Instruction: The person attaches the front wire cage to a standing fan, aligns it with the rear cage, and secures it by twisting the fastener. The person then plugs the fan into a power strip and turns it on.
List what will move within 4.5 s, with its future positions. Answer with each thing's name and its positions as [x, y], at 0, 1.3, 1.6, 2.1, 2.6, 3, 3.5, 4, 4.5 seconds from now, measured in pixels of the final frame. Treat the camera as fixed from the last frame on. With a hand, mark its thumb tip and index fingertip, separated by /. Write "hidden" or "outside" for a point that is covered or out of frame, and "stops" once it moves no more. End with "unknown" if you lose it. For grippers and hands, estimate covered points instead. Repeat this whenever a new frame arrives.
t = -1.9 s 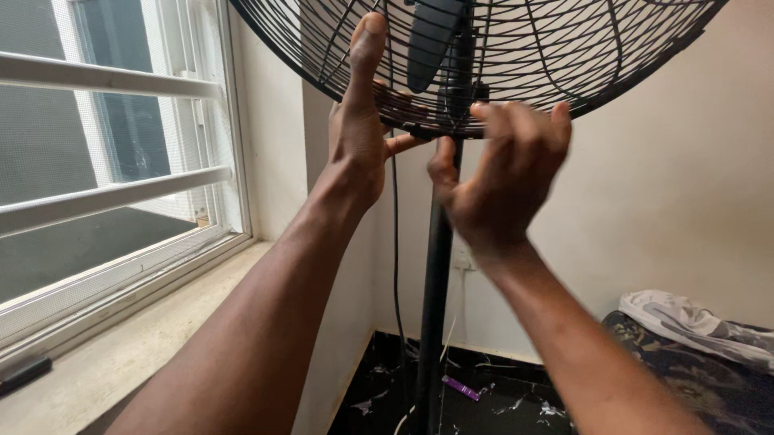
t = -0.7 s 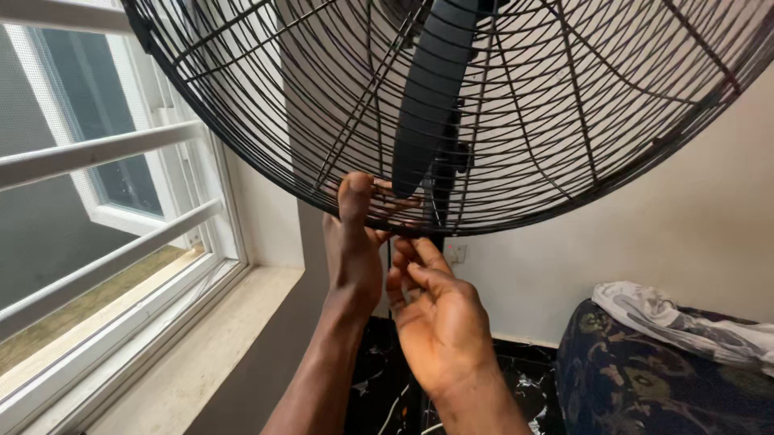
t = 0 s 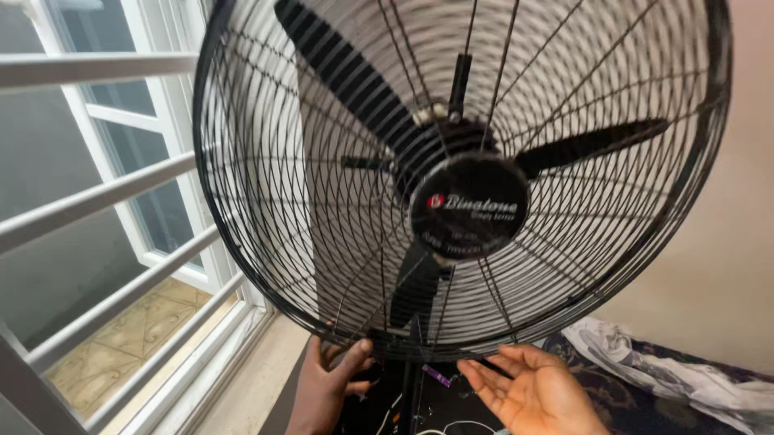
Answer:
black standing fan with wire cage: [460, 181] [486, 165] [485, 147] [489, 147] [482, 155] [480, 151] [479, 172] stops
left hand: [367, 332]/[332, 331] [309, 172]/[214, 62] [300, 155]/[224, 55] [297, 154]/[211, 48] [296, 153]/[207, 60] [246, 172]/[205, 207] [242, 244]/[299, 283] [231, 342]/[305, 353] [242, 353]/[330, 349]
right hand: [506, 346]/[489, 357] [626, 159]/[723, 82] [625, 160]/[742, 77] [627, 165]/[743, 73] [621, 160]/[741, 72] [639, 207]/[743, 174] [641, 275]/[559, 286] [680, 358]/[583, 354] [773, 335]/[632, 339]

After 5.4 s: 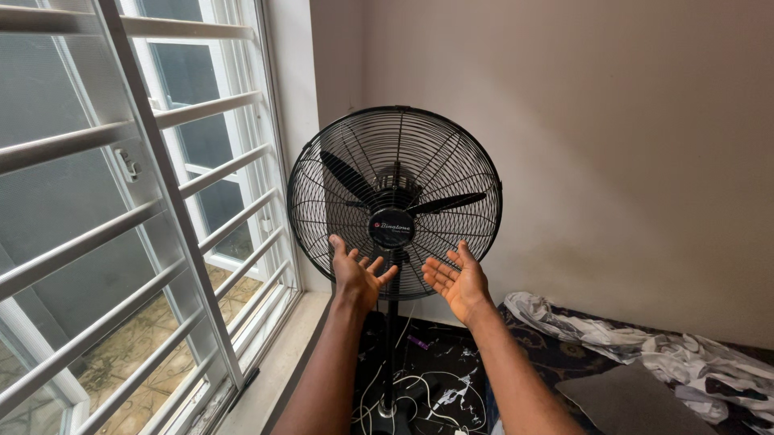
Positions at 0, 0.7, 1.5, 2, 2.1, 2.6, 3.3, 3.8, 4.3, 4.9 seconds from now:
left hand: [332, 239]/[352, 251] [346, 266]/[369, 275] [373, 402]/[392, 413] outside outside outside outside outside outside outside
right hand: [465, 242]/[449, 253] [471, 275]/[455, 285] [469, 420]/outside outside outside outside outside outside outside outside

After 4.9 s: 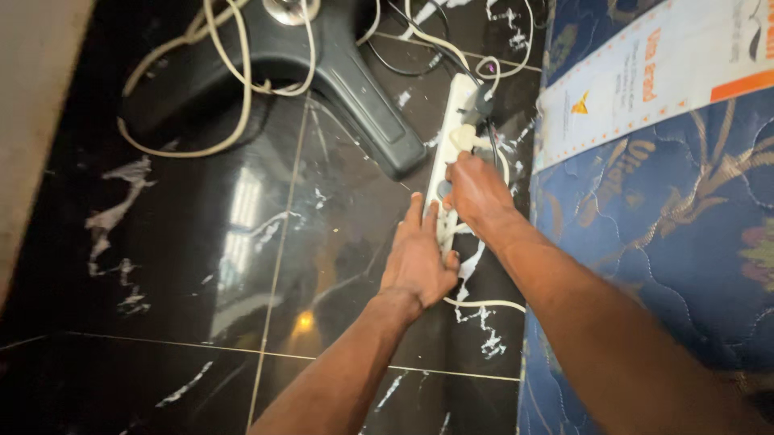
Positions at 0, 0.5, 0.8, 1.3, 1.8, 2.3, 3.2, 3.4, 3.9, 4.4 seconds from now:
white power strip: [451, 157] [470, 120] [470, 120] [470, 120] [470, 120] [470, 120] [470, 120] [470, 120] [470, 120] hidden
left hand: [451, 258]/[428, 203] [361, 150]/[329, 148] outside unknown
right hand: [448, 202]/[451, 182] [411, 179]/[426, 154] outside unknown

